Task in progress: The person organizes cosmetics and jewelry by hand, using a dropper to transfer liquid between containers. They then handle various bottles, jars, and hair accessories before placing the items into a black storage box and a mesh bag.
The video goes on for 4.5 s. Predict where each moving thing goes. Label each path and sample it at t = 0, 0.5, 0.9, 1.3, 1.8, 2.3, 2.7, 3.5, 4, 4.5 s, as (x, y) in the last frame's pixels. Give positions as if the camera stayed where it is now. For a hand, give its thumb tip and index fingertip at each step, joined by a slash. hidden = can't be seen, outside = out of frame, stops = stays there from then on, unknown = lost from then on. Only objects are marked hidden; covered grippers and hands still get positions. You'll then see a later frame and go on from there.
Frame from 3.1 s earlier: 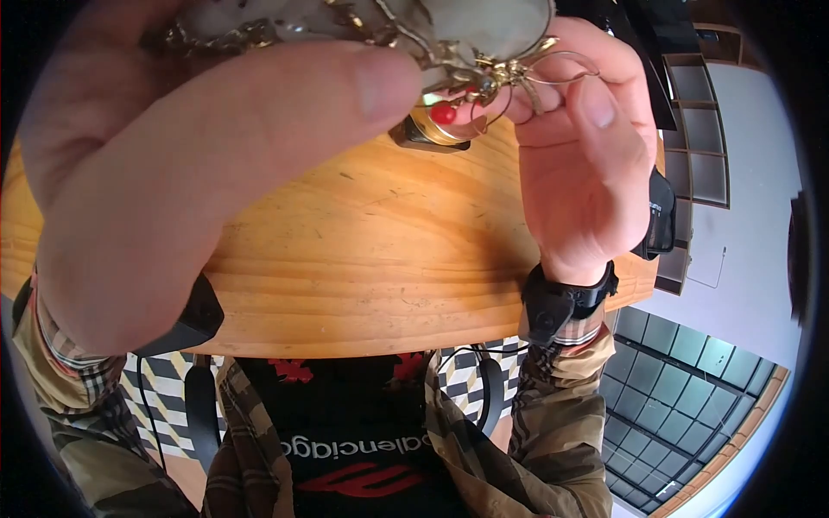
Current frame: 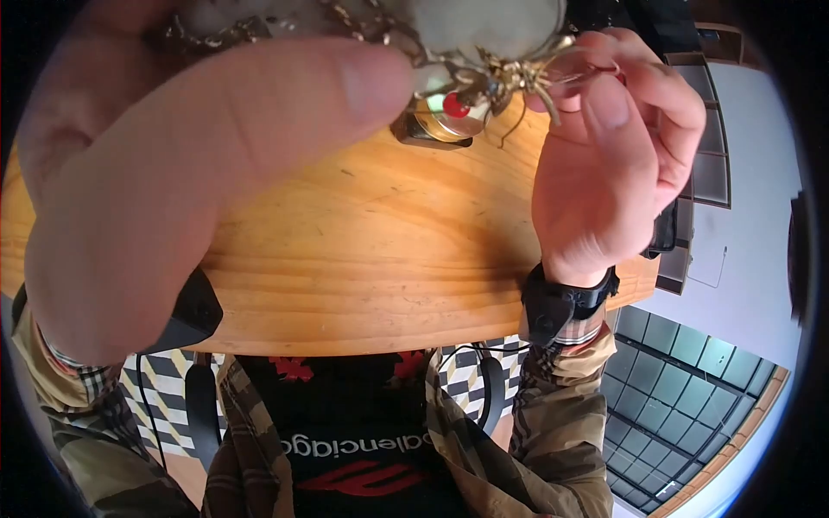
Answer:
gold and white jade hair ornament: (414, 32) (413, 51) (401, 44) (389, 38) (383, 104) (420, 35) (417, 38) (423, 34) (421, 30) (414, 34)
right hand: (621, 109)/(653, 67) (585, 105)/(601, 38) (604, 138)/(620, 64) (649, 138)/(693, 93) (613, 80)/(632, 37) (434, 129)/(444, 50) (416, 185)/(434, 94) (508, 181)/(451, 150) (530, 162)/(513, 56) (421, 199)/(490, 85)

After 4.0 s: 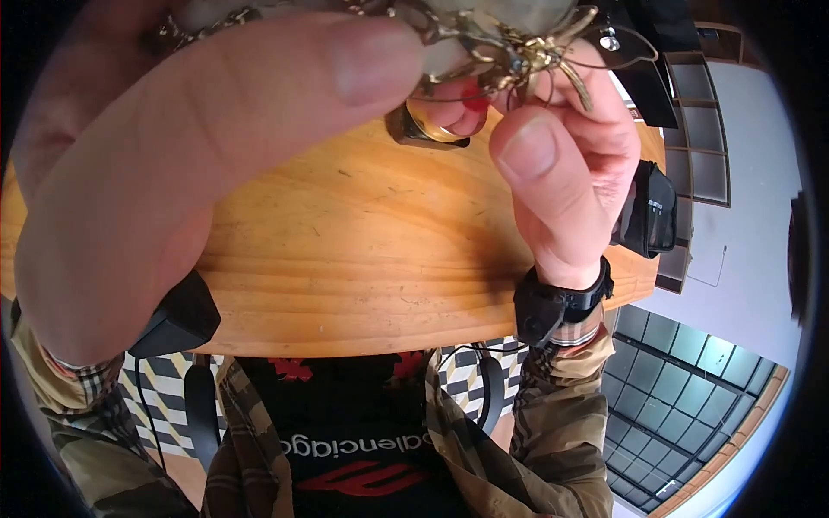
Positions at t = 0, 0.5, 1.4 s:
left hand: (136, 165)/(156, 59) (189, 143)/(197, 32) (189, 140)/(180, 37)
right hand: (535, 156)/(517, 51) (427, 193)/(497, 78) (489, 146)/(512, 47)

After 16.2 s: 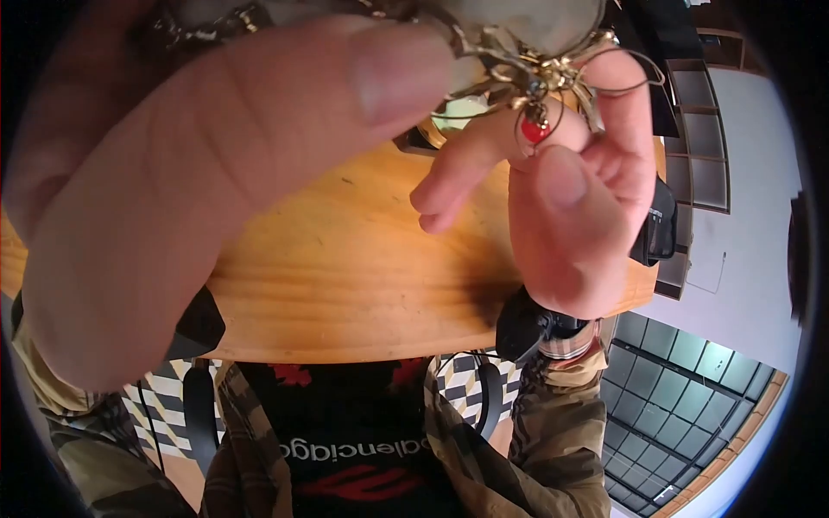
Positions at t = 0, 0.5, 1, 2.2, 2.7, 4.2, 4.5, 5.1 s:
gold and white jade hair ornament: (453, 23) (477, 15) (450, 34) (441, 41) (452, 26) (468, 24) (463, 17) (455, 32)
right hand: (568, 216)/(553, 20) (609, 124)/(460, 78) (581, 133)/(474, 146) (529, 208)/(494, 140) (506, 190)/(499, 142) (519, 155)/(476, 123) (515, 121)/(454, 94) (468, 151)/(490, 72)

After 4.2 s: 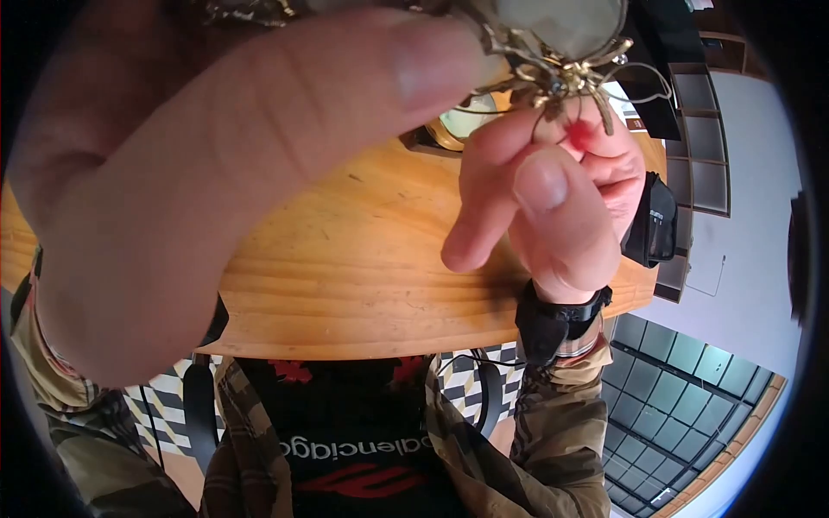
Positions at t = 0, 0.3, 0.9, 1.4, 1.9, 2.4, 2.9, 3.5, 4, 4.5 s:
gold and white jade hair ornament: (486, 23) (479, 16) (472, 31) (492, 22) (489, 40) (509, 64) (496, 123) (551, 195) (537, 200) (475, 216)
left hand: (269, 33)/outside (273, 3)/outside (293, 41)/outside (271, 65)/outside (256, 77)/outside outside (445, 46)/(459, 90) (464, 103)/(465, 150) (448, 92)/(454, 128) (437, 107)/(448, 132)
right hand: (534, 153)/(490, 121) (529, 120)/(467, 92) (483, 149)/(504, 71) (622, 171)/(527, 49) (630, 151)/(505, 89) (608, 175)/(557, 16) (659, 187)/(633, 65) (648, 174)/(646, 186) (654, 232)/(645, 156) (614, 242)/(572, 159)

